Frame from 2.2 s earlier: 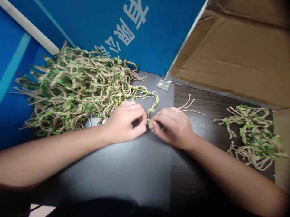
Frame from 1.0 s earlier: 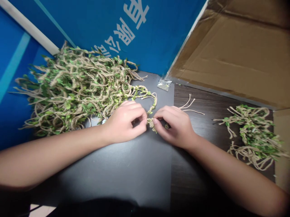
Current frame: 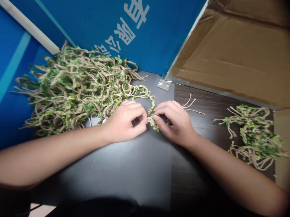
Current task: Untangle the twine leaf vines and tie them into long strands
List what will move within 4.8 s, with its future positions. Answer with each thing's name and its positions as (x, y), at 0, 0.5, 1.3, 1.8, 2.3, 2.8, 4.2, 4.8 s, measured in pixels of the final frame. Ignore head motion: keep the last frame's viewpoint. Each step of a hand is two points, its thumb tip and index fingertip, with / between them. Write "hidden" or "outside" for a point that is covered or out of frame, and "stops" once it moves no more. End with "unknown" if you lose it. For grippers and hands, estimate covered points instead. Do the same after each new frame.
twine vine with green leaves: (152, 120) (153, 119) (150, 120) (154, 119) (150, 120) (151, 120) (155, 122) (163, 119)
right hand: (155, 118)/(155, 118) (159, 114)/(158, 115) (153, 120)/(153, 119) (159, 113)/(159, 114) (152, 123)/(152, 120) (153, 125)/(155, 125) (167, 129)/(165, 129) (188, 102)/(189, 101)

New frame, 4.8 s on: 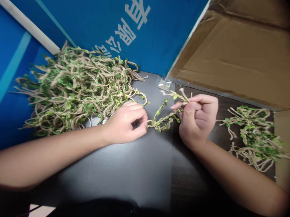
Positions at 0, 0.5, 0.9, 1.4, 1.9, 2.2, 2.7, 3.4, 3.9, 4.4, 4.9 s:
twine vine with green leaves: (163, 120) (158, 116) (158, 117) (157, 123) (159, 121) (161, 119) (154, 124) (155, 119) (158, 115) (156, 116) (154, 120)
left hand: (146, 122)/(143, 126) (147, 125)/(146, 129) (145, 123)/(145, 124) (144, 122)/(145, 124) (144, 123)/(145, 123) (144, 122)/(145, 123) (144, 122)/(147, 123) (145, 119)/(148, 119) (142, 114)/(149, 107) (149, 126)/(152, 122) (150, 125)/(151, 120)
right hand: (189, 103)/(189, 103) (163, 113)/(162, 97) (163, 111)/(160, 98) (162, 113)/(156, 110) (166, 107)/(162, 109) (174, 109)/(168, 110) (150, 128)/(150, 124) (158, 123)/(154, 121) (158, 121)/(156, 106) (159, 122)/(155, 103) (157, 124)/(152, 106)

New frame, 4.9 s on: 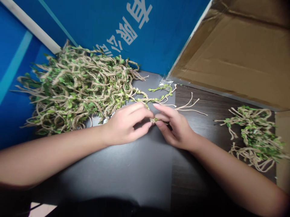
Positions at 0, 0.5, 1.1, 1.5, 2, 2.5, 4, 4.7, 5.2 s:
left hand: (150, 124)/(152, 120) (151, 120)/(150, 118) (151, 122)/(149, 117) (150, 121)/(151, 119) (149, 121)/(149, 123) stops
right hand: (158, 124)/(154, 105) (155, 124)/(153, 120) (157, 121)/(154, 121) (157, 122)/(154, 123) (155, 123)/(153, 121) (154, 125)/(154, 124) (154, 124)/(152, 122) (155, 124)/(154, 123) (156, 125)/(155, 125)

